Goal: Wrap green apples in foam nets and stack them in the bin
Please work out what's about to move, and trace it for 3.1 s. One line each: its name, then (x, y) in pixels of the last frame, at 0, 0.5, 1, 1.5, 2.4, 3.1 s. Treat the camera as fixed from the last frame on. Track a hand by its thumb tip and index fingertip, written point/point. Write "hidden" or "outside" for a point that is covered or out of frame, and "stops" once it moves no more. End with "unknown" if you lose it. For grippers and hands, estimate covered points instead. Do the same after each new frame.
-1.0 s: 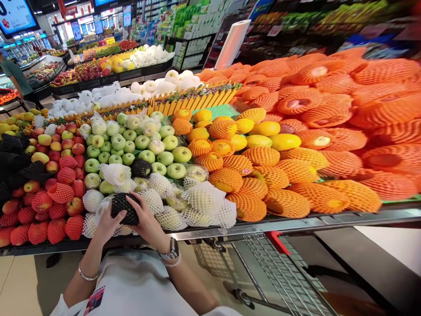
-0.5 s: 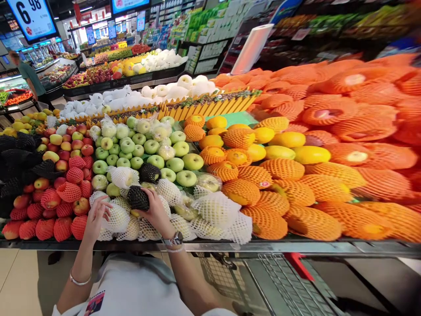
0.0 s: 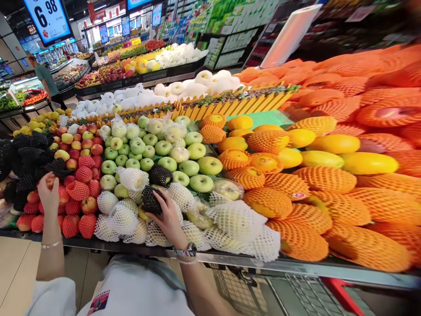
black foam net: hidden (53, 171) (128, 193) (134, 206) (144, 220) (157, 229)
left hand: (57, 177)/(53, 172) (58, 171)/(55, 173) (115, 194)/(117, 188) (125, 209)/(125, 205) (138, 231)/(141, 222) (164, 258)/(156, 248)
right hand: (147, 210)/(152, 191) (174, 211)/(173, 198) (156, 217)/(156, 199) (151, 215)/(154, 207) (163, 232)/(157, 233) (163, 230)/(161, 228)

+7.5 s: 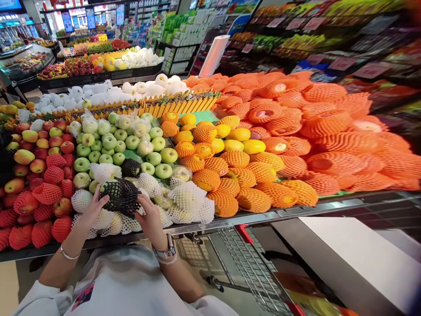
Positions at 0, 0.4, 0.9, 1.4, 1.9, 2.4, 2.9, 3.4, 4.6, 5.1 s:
black foam net: (121, 196) (120, 199) (115, 205) (119, 199) (122, 203) (124, 200) (123, 201) (117, 199) (125, 181) (132, 152)
green apple: (118, 195) (117, 199) (114, 205) (118, 199) (121, 203) (123, 200) (123, 201) (117, 199) (125, 181) (132, 152)
left hand: (109, 194)/(107, 182) (111, 202)/(108, 187) (111, 204)/(113, 199) (107, 199)/(106, 192) (122, 211)/(117, 198) (125, 210)/(124, 202) (114, 201)/(118, 198) (105, 202)/(108, 198) (109, 214)/(100, 194) (86, 215)/(87, 204)
right hand: (135, 208)/(127, 201) (128, 211)/(119, 197) (123, 216)/(119, 192) (133, 209)/(125, 205) (123, 214)/(125, 188) (134, 214)/(123, 194) (129, 213)/(123, 197) (124, 214)/(128, 191) (125, 186)/(131, 169) (129, 152)/(139, 149)

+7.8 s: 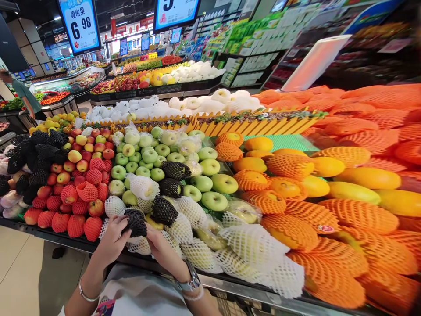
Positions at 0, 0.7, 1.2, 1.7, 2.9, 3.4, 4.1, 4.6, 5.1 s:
black foam net: (134, 223) (160, 227) (161, 240) (170, 235) hidden hidden (172, 237) (161, 229) (146, 217)
green apple: (118, 173) (118, 173) (118, 173) (118, 173) (119, 162) (133, 191) (150, 217) (146, 218) (142, 214)
left hand: (129, 229)/(134, 227) (155, 250)/(154, 225) (155, 257)/(157, 230) (154, 255)/(164, 240) (123, 168)/(114, 156) (120, 178)/(130, 179) (148, 219)/(156, 203) (152, 232)/(154, 204) (132, 207)/(133, 199)
right hand: (142, 234)/(126, 232) (160, 225)/(154, 221) (152, 233)/(147, 225) unknown

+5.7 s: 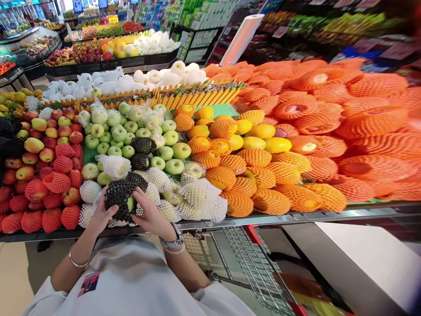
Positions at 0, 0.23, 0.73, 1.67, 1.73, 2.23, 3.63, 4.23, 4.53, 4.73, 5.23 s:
black foam net: (120, 199) (115, 197) (118, 198) (110, 194) (111, 194) (91, 181) (90, 155) stops
green apple: (121, 200) (118, 198) (121, 198) (111, 191) (111, 191) (91, 178) (91, 154) stops
left hand: (119, 203)/(113, 186) (106, 194)/(107, 186) (100, 188)/(113, 186) (92, 189)/(106, 183) (92, 188)/(106, 183) (73, 177)/(88, 172) (86, 146)/(84, 142) (84, 147)/(84, 147) (87, 149)/(86, 149) (89, 155)/(85, 149) (62, 139)/(63, 138)
right hand: (129, 212)/(122, 194) (123, 210)/(125, 187) (135, 205)/(137, 189) (110, 208)/(124, 177) (113, 205)/(122, 177) (112, 206)/(121, 178) (130, 200)/(127, 187) stops

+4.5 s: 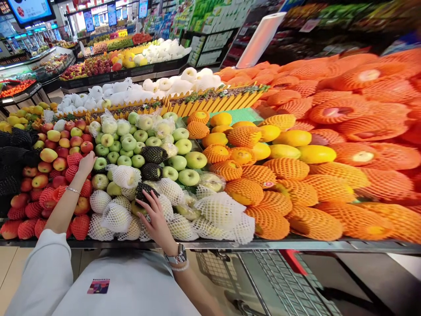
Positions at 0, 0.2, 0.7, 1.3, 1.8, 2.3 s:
black foam net: hidden hidden hidden hidden (6, 165) (86, 194)
left hand: (97, 158)/(96, 158) (99, 164)/(96, 158) (74, 149)/(74, 148) (27, 162)/(21, 160) (14, 168)/(3, 165) (84, 194)/(78, 185)
right hand: (140, 211)/(135, 200) (139, 211)/(135, 199) (142, 213)/(138, 201) (146, 208)/(141, 199) (148, 207)/(142, 199) (149, 209)/(145, 198)

